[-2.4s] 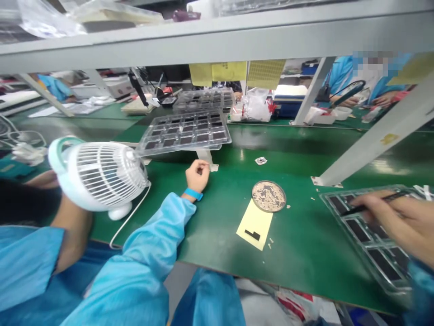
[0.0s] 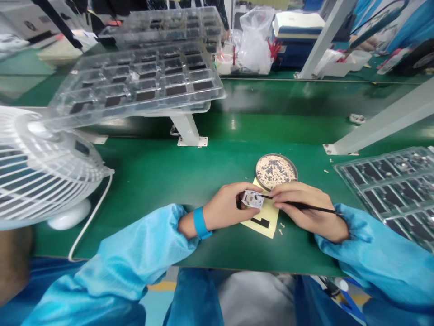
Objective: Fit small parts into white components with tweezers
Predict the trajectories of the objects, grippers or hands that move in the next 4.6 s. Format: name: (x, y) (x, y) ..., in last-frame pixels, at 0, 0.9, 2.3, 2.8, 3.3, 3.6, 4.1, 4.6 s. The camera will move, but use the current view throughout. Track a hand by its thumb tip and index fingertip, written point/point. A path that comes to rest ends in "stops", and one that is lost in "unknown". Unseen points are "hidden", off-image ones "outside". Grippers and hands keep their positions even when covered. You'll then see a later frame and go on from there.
black tweezers: (302, 206) (302, 188) (288, 203) (294, 201) (295, 200) (300, 200) (294, 204) (305, 205)
white plastic housing: (253, 199) (254, 189) (248, 202) (249, 204) (250, 203) (250, 204) (250, 204) (252, 199)
left hand: (259, 212)/(261, 193) (260, 195)/(260, 186) (261, 210)/(259, 201) (252, 205)/(258, 198) (254, 206)/(260, 199) (256, 204)/(261, 199) (255, 203)/(261, 199) (259, 200)/(266, 192)
right hand: (278, 203)/(273, 203) (283, 194)/(286, 192) (273, 213)/(274, 209) (275, 211)/(276, 209) (277, 210)/(279, 208) (277, 207)/(280, 203) (273, 210)/(270, 208) (278, 209)/(281, 204)

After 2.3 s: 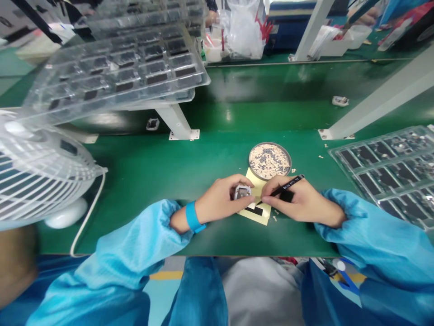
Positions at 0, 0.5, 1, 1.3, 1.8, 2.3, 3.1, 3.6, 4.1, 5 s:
black tweezers: (279, 190) (284, 187) (285, 186) (290, 186) (284, 191) (294, 190) (340, 145) (413, 139) (429, 130) (274, 177)
white plastic housing: (243, 192) (243, 194) (244, 194) (244, 194) (244, 194) (246, 189) (238, 177) (243, 190) (243, 191) (243, 205)
small black display module: hidden hidden hidden hidden hidden hidden hidden hidden (422, 140) (253, 180)
left hand: (253, 199)/(252, 190) (245, 194)/(252, 187) (247, 195)/(253, 188) (249, 193)/(254, 188) (248, 192)/(254, 188) (251, 188)/(258, 181) (247, 181)/(239, 169) (252, 187)/(249, 183) (254, 186)/(249, 184) (253, 186)/(251, 196)
right hand: (265, 201)/(266, 197) (266, 199)/(268, 197) (268, 197)/(270, 195) (268, 194)/(270, 190) (265, 197)/(261, 195) (269, 196)/(270, 191) (324, 143)/(314, 162) (398, 144)/(403, 137) (414, 139)/(416, 133) (256, 192)/(253, 170)

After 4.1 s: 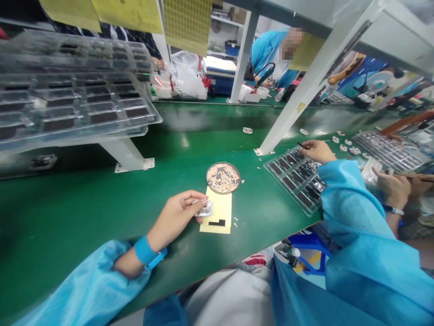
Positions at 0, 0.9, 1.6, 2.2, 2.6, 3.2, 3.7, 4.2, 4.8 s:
black tweezers: (304, 146) (226, 190) (229, 185) (225, 189) (225, 188) (220, 192) (218, 188) (227, 184) (224, 197)
white plastic housing: (203, 208) (207, 222) (209, 202) (210, 199) (209, 199) (212, 200) (210, 198) (211, 201) (209, 203)
small black display module: (303, 151) (213, 197) (215, 197) (211, 198) (209, 199) (212, 202) (210, 200) (212, 203) (210, 204)
left hand: (212, 200)/(209, 201) (211, 200)/(212, 211) (201, 197)/(210, 190) (211, 206)/(209, 187) (209, 204)/(211, 187) (212, 204)/(215, 191) (213, 203)/(215, 194) (212, 205)/(214, 195) (209, 206)/(214, 194)
right hand: (300, 151)/(300, 148) (214, 206)/(209, 188) (217, 194)/(225, 202) (213, 197)/(224, 207) (213, 195)/(223, 207) (207, 203)/(211, 201) (205, 201)/(218, 204) (218, 188)/(218, 189) (216, 204)/(212, 200)

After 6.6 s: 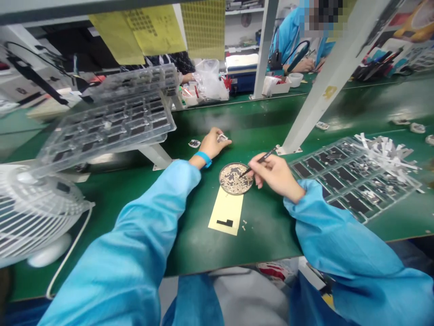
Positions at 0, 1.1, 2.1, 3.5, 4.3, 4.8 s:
black tweezers: (258, 161) (244, 192) (240, 196) (241, 195) (237, 184) (283, 155)
white plastic housing: (222, 138) (199, 202) (197, 201) (198, 200) (198, 203) (202, 195)
left hand: (231, 142)/(224, 135) (221, 201)/(221, 198) (220, 200)/(221, 198) (221, 204)/(224, 193) (222, 204)/(224, 193) (218, 200)/(217, 188)
right hand: (249, 164)/(249, 166) (233, 199)/(229, 196) (230, 202)/(225, 199) (230, 202)/(226, 196) (227, 188)/(230, 187) (276, 153)/(268, 167)

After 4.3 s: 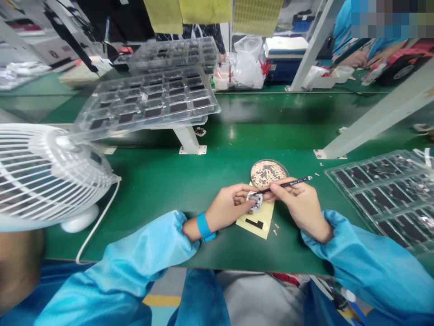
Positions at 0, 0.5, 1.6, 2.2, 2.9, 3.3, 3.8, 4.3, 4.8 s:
black tweezers: (283, 185) (356, 161) (279, 176) (282, 182) (274, 182) (274, 183) (270, 184) (269, 183) (267, 186)
white plastic housing: (254, 201) (247, 195) (244, 191) (245, 187) (250, 188) stops
small black display module: hidden hidden (262, 183) (255, 190) stops
left hand: (260, 203)/(260, 191) (257, 198)/(253, 184) (245, 180)/(250, 185) (249, 189)/(250, 180) (255, 199)/(253, 178) (253, 197)/(255, 179) (258, 198)/(259, 181) (258, 196)/(259, 184) (258, 197)/(257, 184)
right hand: (272, 187)/(272, 186) (349, 157)/(327, 172) (260, 190)/(263, 183) (261, 192)/(261, 189) (258, 191)/(260, 200) (257, 190)/(260, 199) (255, 192)/(260, 187) (254, 192)/(257, 190) (251, 195)/(252, 189)

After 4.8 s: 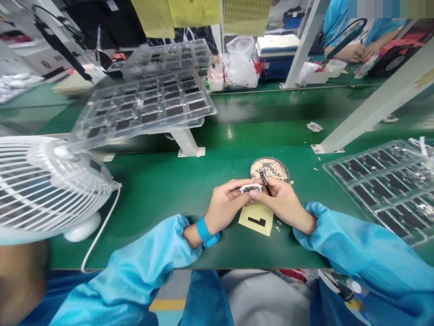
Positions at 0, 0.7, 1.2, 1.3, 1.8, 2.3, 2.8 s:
black tweezers: (265, 183) (266, 180) (272, 181) (271, 181) (275, 184) (271, 191) (269, 192)
left hand: (257, 195)/(256, 182) (256, 191)/(259, 184) (257, 192)/(258, 188) (257, 193)/(258, 190) (253, 195)/(259, 192) (253, 195)/(258, 190) (252, 196)/(258, 188)
right hand: (250, 193)/(251, 187) (251, 186)/(260, 189) (260, 185)/(261, 184) (261, 184)/(263, 183) (261, 190)/(261, 185) (261, 195)/(259, 191) (260, 196)/(256, 192)

